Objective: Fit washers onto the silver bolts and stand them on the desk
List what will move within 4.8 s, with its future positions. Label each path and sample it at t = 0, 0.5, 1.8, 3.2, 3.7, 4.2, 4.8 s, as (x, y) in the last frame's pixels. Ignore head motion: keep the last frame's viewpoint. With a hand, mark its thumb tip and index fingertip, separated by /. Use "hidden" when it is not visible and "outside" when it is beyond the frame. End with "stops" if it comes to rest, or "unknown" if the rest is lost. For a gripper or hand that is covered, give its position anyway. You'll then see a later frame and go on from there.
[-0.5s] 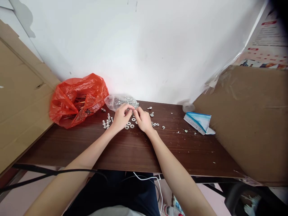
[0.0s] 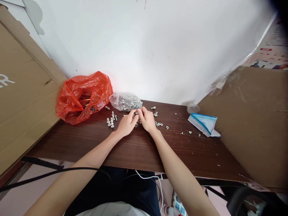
right hand: (138, 110)/(137, 114) (138, 110)/(140, 117) (137, 111)/(139, 114) (136, 113)/(139, 120) stops

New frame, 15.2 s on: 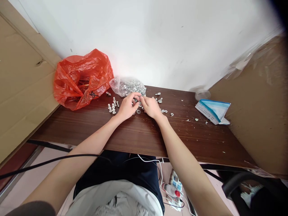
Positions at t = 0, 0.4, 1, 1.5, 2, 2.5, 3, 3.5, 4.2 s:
left hand: (138, 103)/(141, 96) (138, 102)/(141, 99) (138, 103)/(141, 100) (138, 103)/(142, 101) (138, 104)/(141, 101) (137, 104)/(141, 101) (136, 103)/(141, 101) (137, 104)/(141, 101) (136, 106)/(142, 103)

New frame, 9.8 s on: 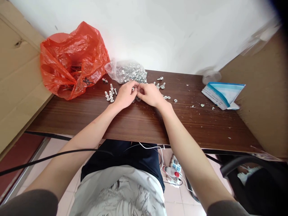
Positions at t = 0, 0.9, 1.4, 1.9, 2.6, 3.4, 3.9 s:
right hand: (138, 93)/(137, 94) (138, 94)/(137, 93) (138, 92)/(137, 92) (138, 91)/(137, 91) (139, 92)/(138, 93) (138, 90)/(136, 88) (139, 89)/(137, 90)

